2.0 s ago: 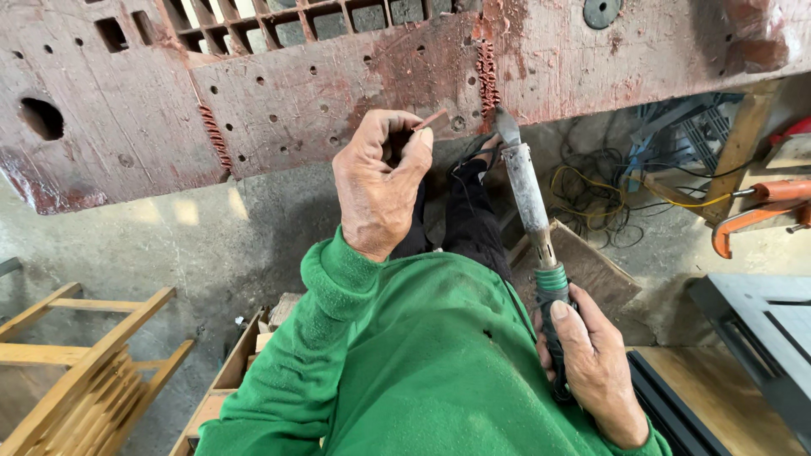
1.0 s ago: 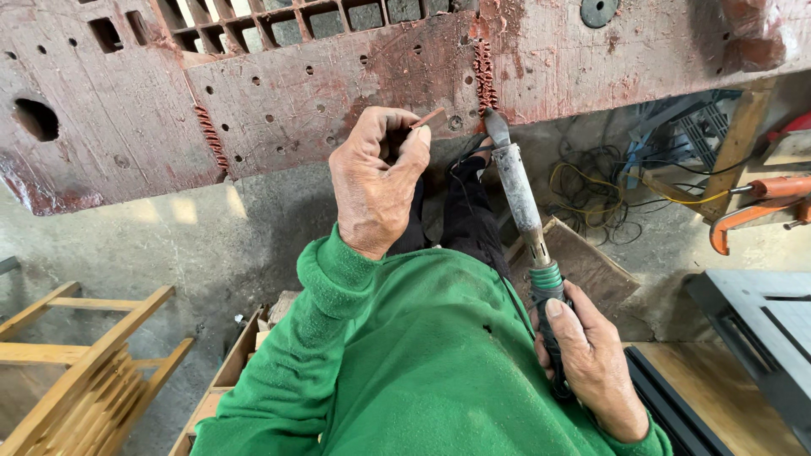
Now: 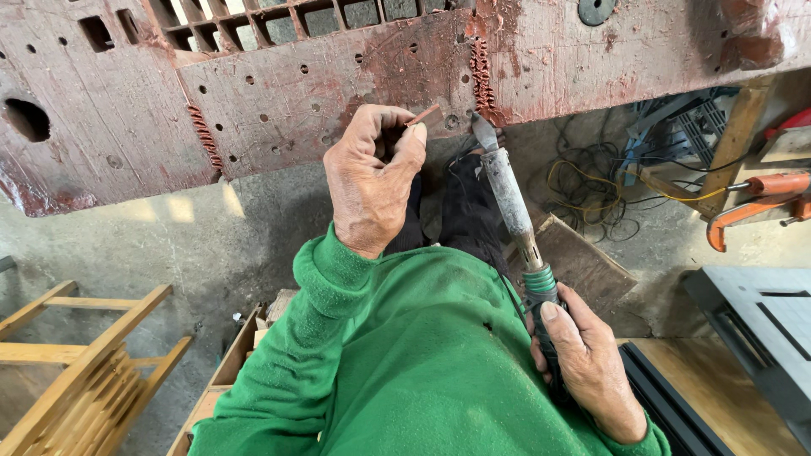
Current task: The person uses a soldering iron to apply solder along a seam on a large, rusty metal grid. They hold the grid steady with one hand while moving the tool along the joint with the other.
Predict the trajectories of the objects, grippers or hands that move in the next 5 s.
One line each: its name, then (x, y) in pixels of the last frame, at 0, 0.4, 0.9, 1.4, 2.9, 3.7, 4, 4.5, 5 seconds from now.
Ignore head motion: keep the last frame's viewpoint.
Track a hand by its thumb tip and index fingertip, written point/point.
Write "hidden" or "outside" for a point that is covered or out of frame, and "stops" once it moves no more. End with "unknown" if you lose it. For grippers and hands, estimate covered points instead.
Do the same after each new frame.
green-handled soldering iron: (527, 250) (527, 250) (540, 245) (570, 253) (660, 213) (707, 186) (715, 174) (711, 173) (704, 167)
small reddish-brown plastic strip: (422, 115) (421, 116) (425, 124) (484, 169) (510, 155) (514, 140) (518, 133) (517, 129) (515, 127)
left hand: (419, 130)/(413, 128) (418, 131)/(411, 126) (423, 141)/(418, 138) (466, 184)/(471, 180) (521, 166)/(499, 156) (526, 148)/(503, 142) (531, 143)/(508, 137) stops
right hand: (548, 307)/(532, 290) (549, 308)/(533, 294) (555, 304)/(544, 288) (591, 310)/(576, 290) (709, 271)/(699, 219) (781, 229)/(752, 167) (789, 219)/(759, 158) (778, 216)/(751, 154) (784, 214)/(748, 153)

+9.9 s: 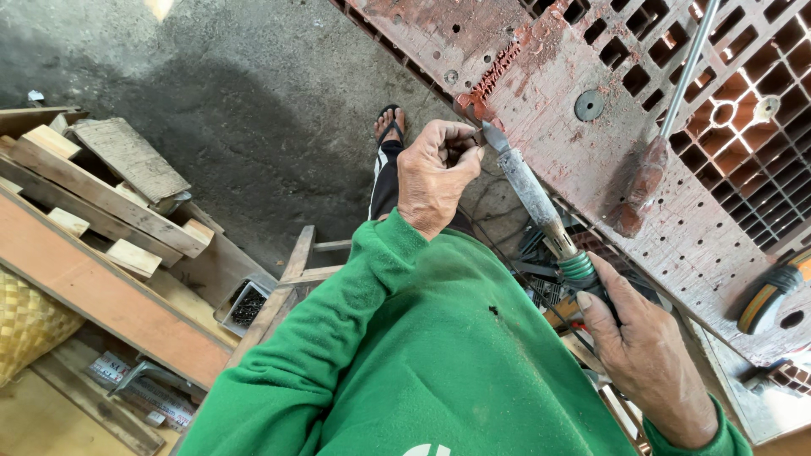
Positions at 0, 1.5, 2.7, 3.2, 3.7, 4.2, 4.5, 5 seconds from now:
green-handled soldering iron: (564, 246) (566, 251) (556, 261) (556, 257) (549, 266) (541, 265) (546, 260) (557, 269)
left hand: (481, 151)/(473, 133) (480, 156)/(473, 138) (478, 157)/(471, 140) (481, 156)/(474, 141) (478, 160)/(470, 144) (472, 165)/(464, 143) stops
right hand: (583, 297)/(591, 255) (576, 304)/(592, 261) (570, 309)/(581, 266) (568, 303)/(581, 261) (559, 318)/(573, 276) (548, 313)/(565, 272) (553, 308)/(567, 266) (563, 314)/(578, 273)

